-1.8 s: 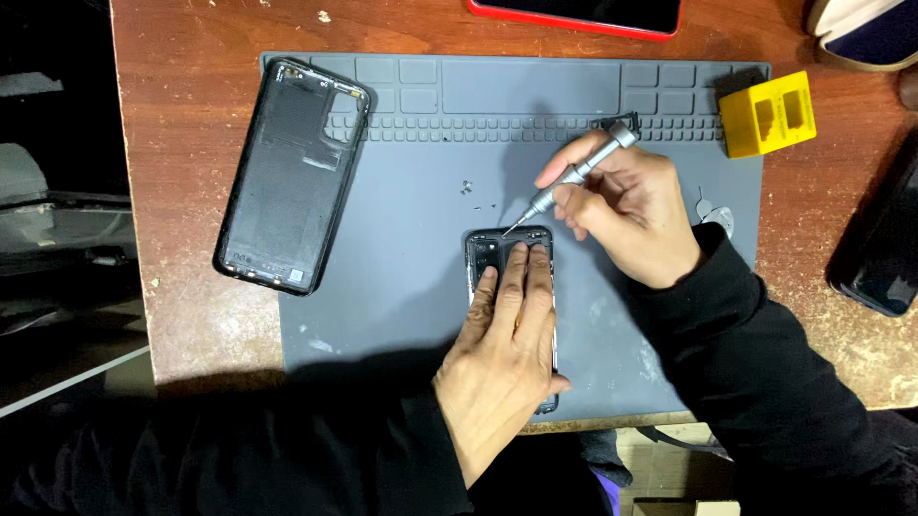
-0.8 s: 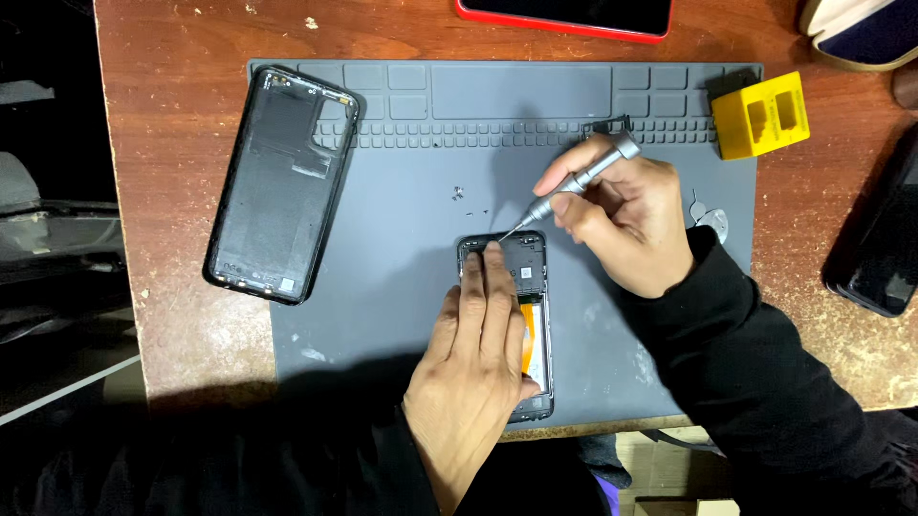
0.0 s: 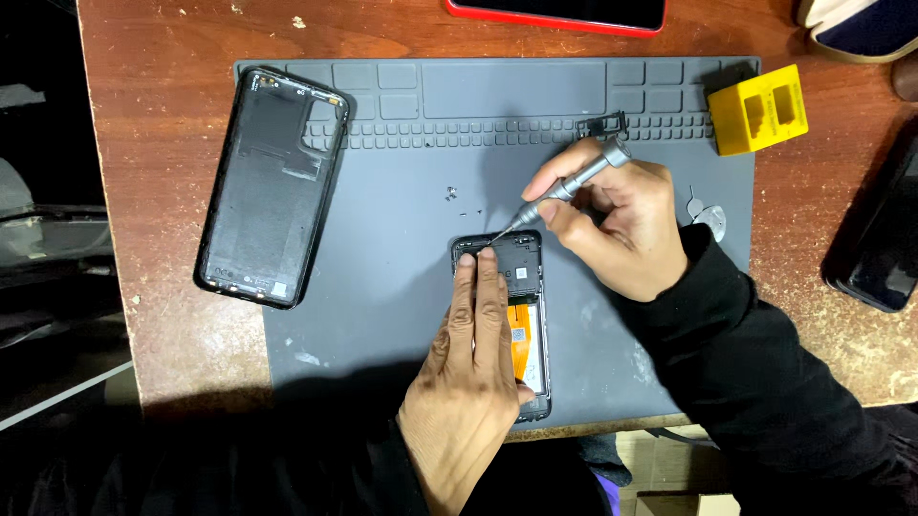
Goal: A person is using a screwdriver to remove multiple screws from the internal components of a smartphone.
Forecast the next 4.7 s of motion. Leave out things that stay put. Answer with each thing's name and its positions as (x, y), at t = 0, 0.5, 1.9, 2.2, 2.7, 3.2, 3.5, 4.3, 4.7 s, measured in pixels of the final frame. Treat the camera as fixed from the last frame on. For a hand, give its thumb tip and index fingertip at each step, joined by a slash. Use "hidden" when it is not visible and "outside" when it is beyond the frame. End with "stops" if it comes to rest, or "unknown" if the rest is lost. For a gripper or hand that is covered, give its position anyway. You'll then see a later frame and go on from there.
silver precision screwdriver: (561, 191) (562, 192) (569, 196) (572, 199) (570, 211) (564, 219) (563, 223) (529, 238) (543, 239)
left hand: (526, 386)/(494, 267) (526, 381)/(483, 291) (524, 377)/(491, 290) (521, 377)/(493, 287) (510, 340)/(497, 275) (517, 362)/(494, 287) (515, 345)/(494, 292) (526, 351)/(496, 278) (519, 344)/(501, 278)
right hand: (537, 197)/(529, 197) (535, 198)/(530, 195) (538, 205)/(534, 199) (539, 205)/(538, 199) (540, 215)/(544, 209) (534, 224)/(547, 220) (533, 229)/(549, 222) (482, 251)/(496, 234) (487, 245)/(505, 244)

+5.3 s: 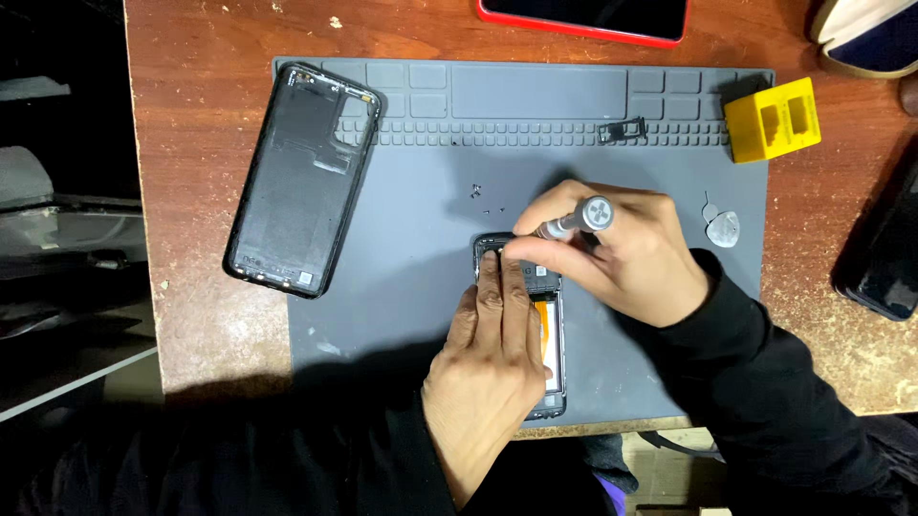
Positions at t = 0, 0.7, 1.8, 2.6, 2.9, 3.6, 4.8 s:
silver precision screwdriver: (559, 228) (555, 242) (563, 233) (554, 224) (565, 223) (554, 213) (573, 198)
left hand: (525, 329)/(521, 274) (530, 328)/(524, 266) (530, 325)/(523, 269) (550, 362)/(528, 275) (547, 355)/(526, 273) (555, 359)/(521, 284) (553, 359)/(520, 285)
right hand: (512, 244)/(529, 228) (519, 256)/(525, 240) (520, 244)/(530, 234) (509, 243)/(528, 228) (505, 237)/(526, 228) (513, 232)/(529, 221) (526, 200)/(526, 198)

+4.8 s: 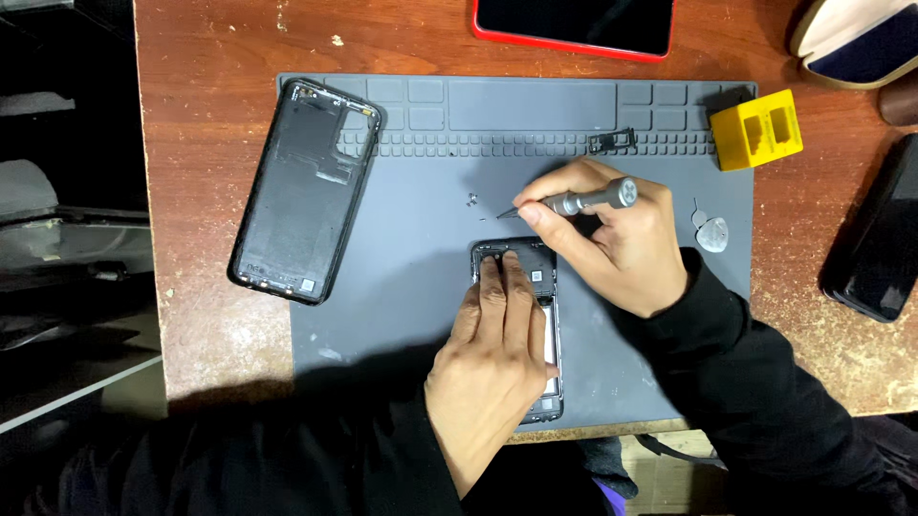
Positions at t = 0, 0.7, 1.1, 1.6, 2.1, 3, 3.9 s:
silver precision screwdriver: (568, 204) (603, 177) (599, 184) (599, 184) (599, 185) (601, 185) (591, 231)
tiny screw: (498, 216) (536, 235) (537, 243) (537, 243) (536, 243) (537, 244) hidden
left hand: (552, 362)/(518, 289) (555, 375)/(517, 302) (554, 374)/(517, 298) (553, 373)/(517, 299) (552, 374)/(518, 297) (553, 371)/(527, 264) (551, 372)/(526, 275)
right hand: (523, 205)/(523, 204) (574, 178)/(568, 192) (566, 189)/(564, 203) (565, 190)/(563, 204) (564, 192)/(564, 205) (561, 200)/(565, 206) (541, 247)/(557, 232)

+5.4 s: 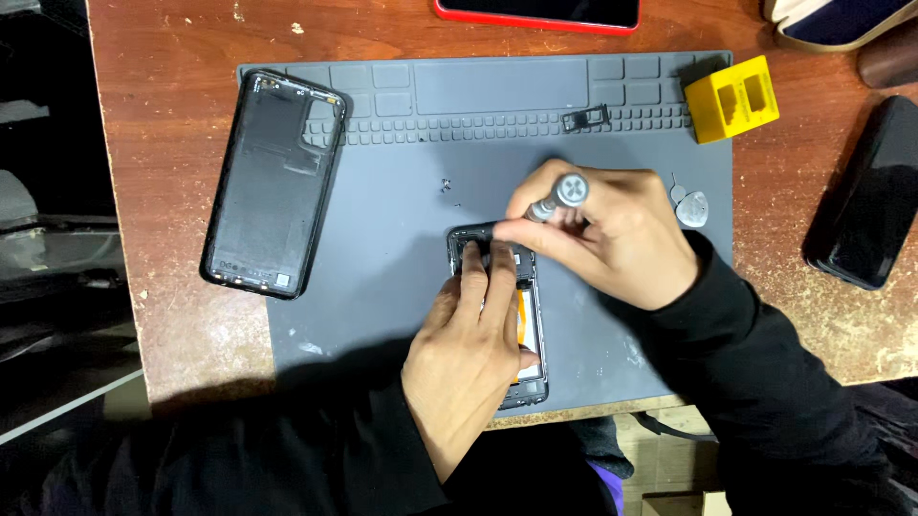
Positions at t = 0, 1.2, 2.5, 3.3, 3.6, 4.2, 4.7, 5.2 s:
silver precision screwdriver: (545, 208) (550, 221) (545, 208) (542, 218) (576, 167) (526, 174) (526, 190) (516, 188)
tiny screw: (458, 204) (458, 204) (458, 204) (458, 204) (458, 204) (454, 206) (454, 221) (461, 242)
left hand: (535, 360)/(508, 256) (538, 365)/(508, 256) (537, 376)/(510, 256) (537, 369)/(511, 257) (537, 373)/(511, 259) (540, 371)/(512, 256) (541, 382)/(512, 256) (541, 382)/(513, 257)
right hand: (499, 226)/(518, 218) (506, 234)/(524, 224) (521, 232)/(519, 214) (493, 238)/(532, 218) (526, 176)/(552, 221) (494, 182)/(494, 181) (493, 199)/(490, 189) (471, 197)/(494, 206)

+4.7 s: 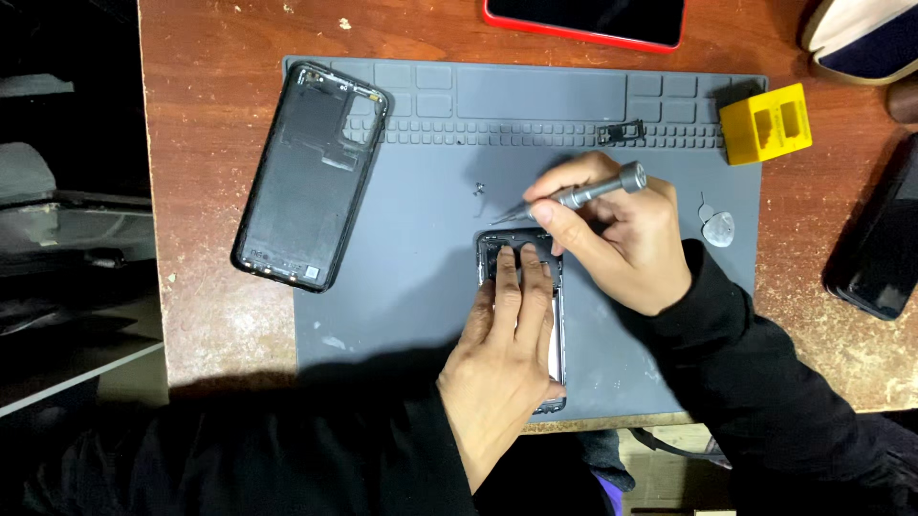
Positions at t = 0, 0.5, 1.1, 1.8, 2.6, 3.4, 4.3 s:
silver precision screwdriver: (571, 198) (562, 195) (530, 169) (522, 167) (532, 165) (565, 213) (564, 234)
tiny screw: (489, 224) (493, 245) (482, 240) (482, 236) (483, 237) (478, 228) (485, 239)
right hand: (537, 205)/(533, 195) (516, 202)/(536, 211) (481, 172)/(515, 196) (474, 174)/(507, 194) (493, 169)/(519, 191) (537, 222)/(528, 209) (539, 241)/(532, 233)

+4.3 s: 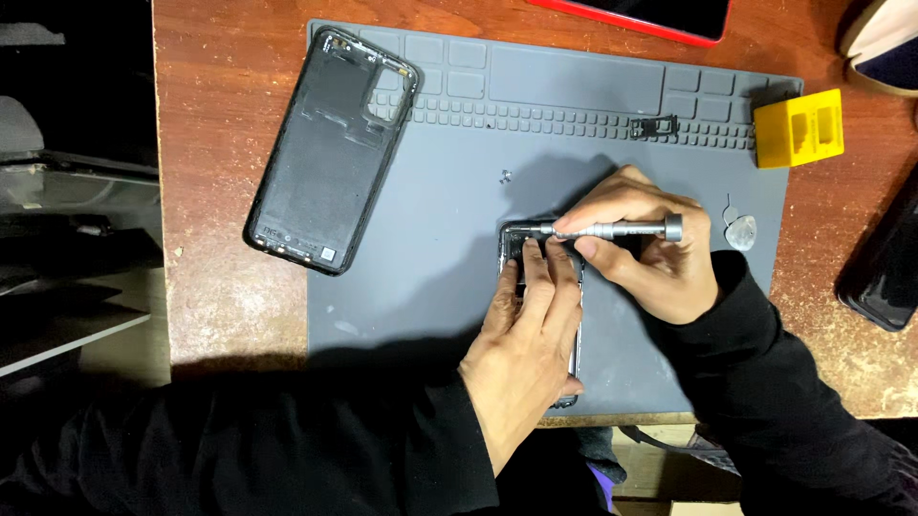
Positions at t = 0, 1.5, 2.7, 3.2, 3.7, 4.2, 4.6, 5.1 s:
left hand: (578, 386)/(565, 262) (577, 388)/(569, 258) (518, 330)/(503, 240) (520, 329)/(504, 241) (518, 326)/(506, 236) stops

